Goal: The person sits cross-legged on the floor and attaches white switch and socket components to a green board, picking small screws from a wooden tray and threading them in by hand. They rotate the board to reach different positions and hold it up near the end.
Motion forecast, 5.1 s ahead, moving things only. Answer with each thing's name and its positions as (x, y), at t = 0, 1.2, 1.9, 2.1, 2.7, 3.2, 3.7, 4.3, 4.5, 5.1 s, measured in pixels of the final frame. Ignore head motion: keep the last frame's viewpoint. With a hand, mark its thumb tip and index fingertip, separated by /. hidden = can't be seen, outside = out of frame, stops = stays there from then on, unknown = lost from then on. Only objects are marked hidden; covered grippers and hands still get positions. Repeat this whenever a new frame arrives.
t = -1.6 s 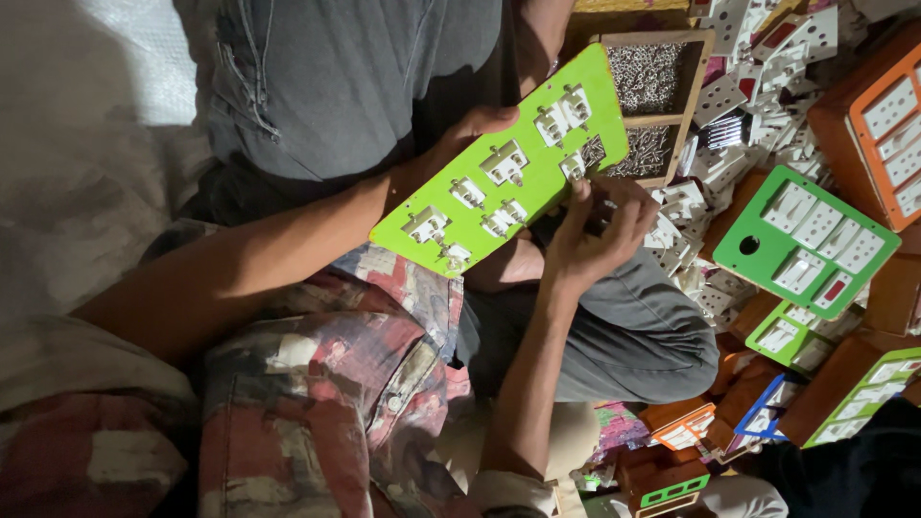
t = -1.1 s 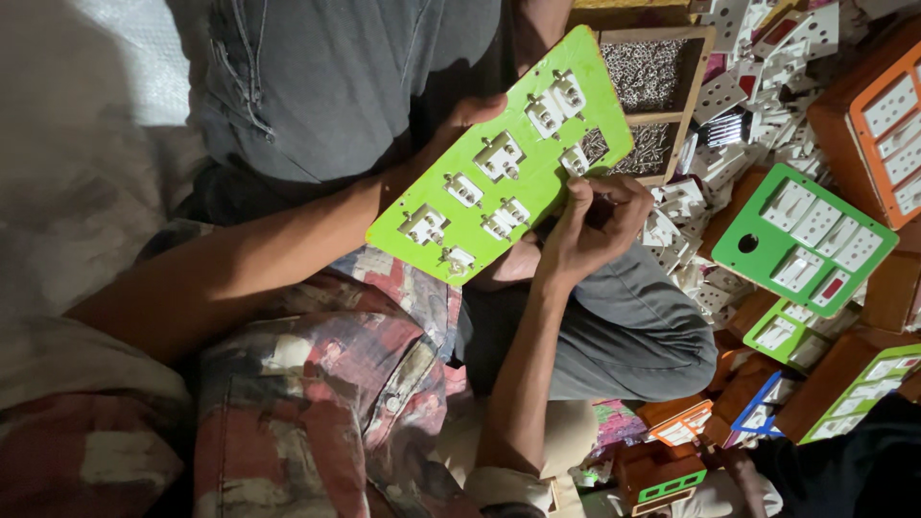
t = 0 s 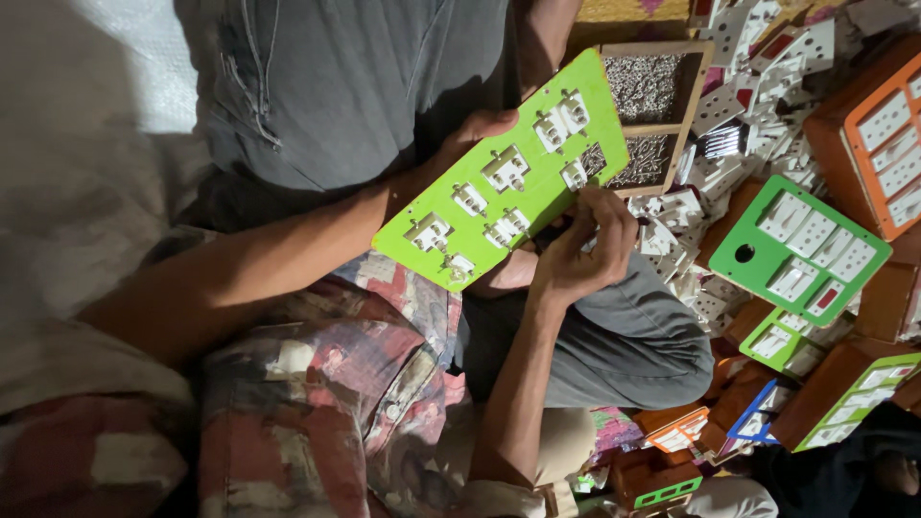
left hand: (513, 114)/(553, 144) (514, 114)/(570, 169) (515, 123)/(575, 176) (514, 123)/(572, 173) stops
right hand: (590, 200)/(590, 194) (662, 167)/(677, 158) (641, 119)/(655, 81) (639, 124)/(647, 88) (636, 108)/(660, 66) (654, 102)/(671, 60) (645, 110)/(656, 78) (651, 97)/(670, 71) (655, 97)/(666, 76) (655, 97)/(664, 88)

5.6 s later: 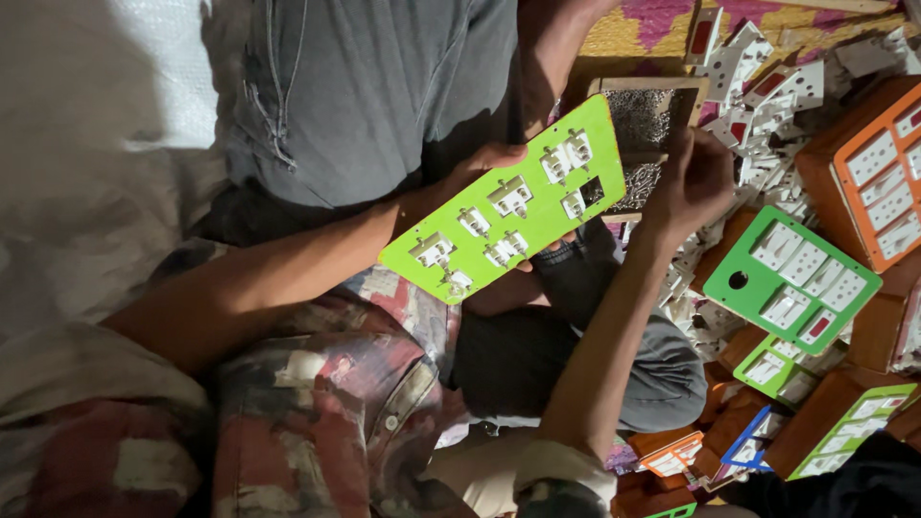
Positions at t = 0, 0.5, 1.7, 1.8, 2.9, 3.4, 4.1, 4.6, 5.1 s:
left hand: (521, 142)/(575, 200) (520, 146)/(565, 188) (517, 136)/(563, 176) (517, 135)/(563, 174) (518, 135)/(565, 173) (518, 133)/(565, 171) (514, 132)/(562, 167) stops
right hand: (682, 136)/(684, 135) (616, 226)/(628, 216) (577, 218)/(591, 222) (578, 217)/(591, 220) (582, 221)/(590, 215) (582, 221)/(593, 213) (580, 223)/(593, 213) (579, 222)/(589, 217) (579, 218)/(587, 223)

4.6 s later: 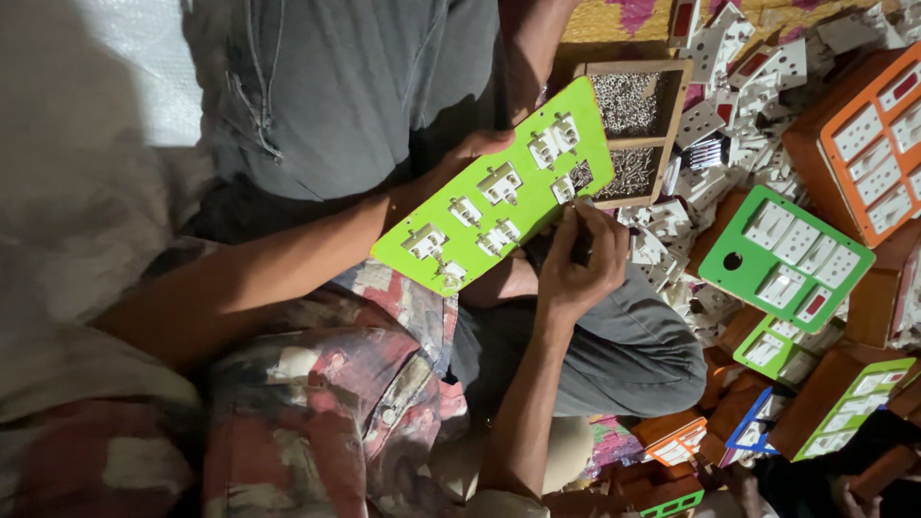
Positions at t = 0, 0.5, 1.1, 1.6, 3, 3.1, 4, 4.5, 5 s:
left hand: (502, 126)/(551, 158) (498, 125)/(548, 156) (494, 119)/(544, 145) (500, 123)/(543, 150) (508, 126)/(553, 156) (510, 130)/(559, 167) (507, 142)/(563, 196) (510, 141)/(564, 195) (514, 145)/(563, 196)
right hand: (572, 210)/(582, 204) (572, 207)/(580, 211) (558, 204)/(575, 196) (574, 207)/(580, 204) (596, 211)/(608, 201) (626, 198)/(645, 188) (608, 123)/(606, 100) (599, 114)/(611, 90) (597, 115)/(604, 99)

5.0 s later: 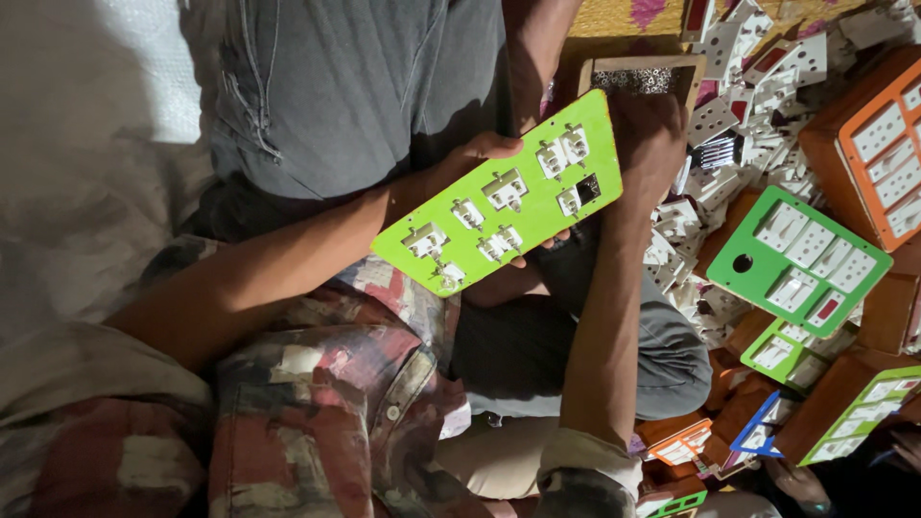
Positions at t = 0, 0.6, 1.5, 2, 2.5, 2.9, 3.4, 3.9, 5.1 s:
lime green switchboard panel with white switches: (502, 197) (504, 196) (503, 190) (502, 189) (502, 188) (502, 188) (502, 189) (505, 183) (505, 177)
left hand: (519, 142)/(569, 193) (523, 145)/(567, 192) (523, 134)/(556, 164) (519, 135)/(550, 163) (518, 133)/(554, 162) (520, 132)/(554, 162) (519, 134)/(555, 161) (519, 118)/(560, 146) (519, 118)/(564, 148)
right hand: (606, 110)/(614, 93) (679, 127)/(681, 125) (581, 228)/(589, 219) (576, 220)/(584, 210) (578, 218)/(586, 209) (575, 216)/(585, 211) (579, 210)/(589, 216) (583, 199)/(589, 199) (572, 209)/(594, 203)

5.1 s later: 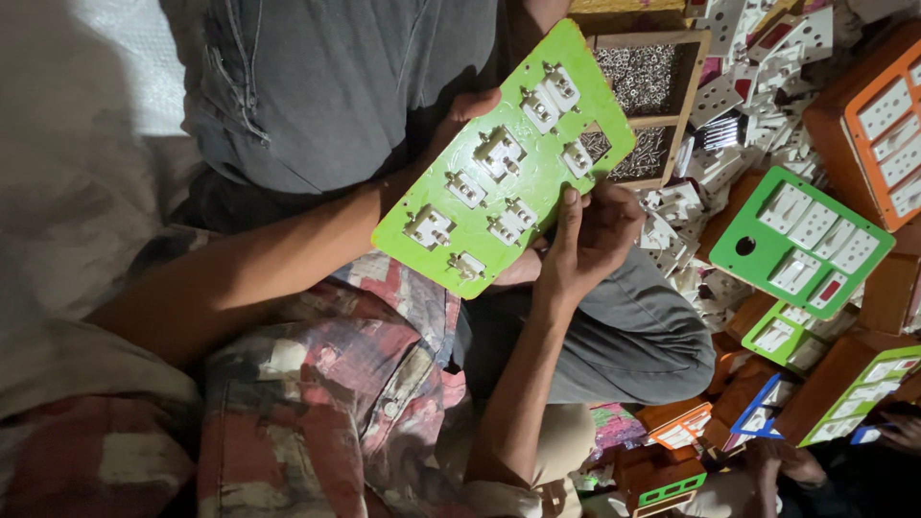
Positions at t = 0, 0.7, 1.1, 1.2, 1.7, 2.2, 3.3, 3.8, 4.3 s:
lime green switchboard panel with white switches: (504, 163) (505, 163) (507, 166) (507, 166) (510, 169) (509, 169) (512, 176) stops
left hand: (517, 101)/(563, 132) (507, 94)/(558, 125) (502, 105)/(554, 133) (503, 106)/(556, 133) (511, 106)/(561, 131) (512, 104)/(559, 133) (518, 116)/(563, 144) (510, 115)/(581, 186) (493, 132)/(566, 194)
right hand: (573, 194)/(595, 187) (583, 188)/(600, 173) stops

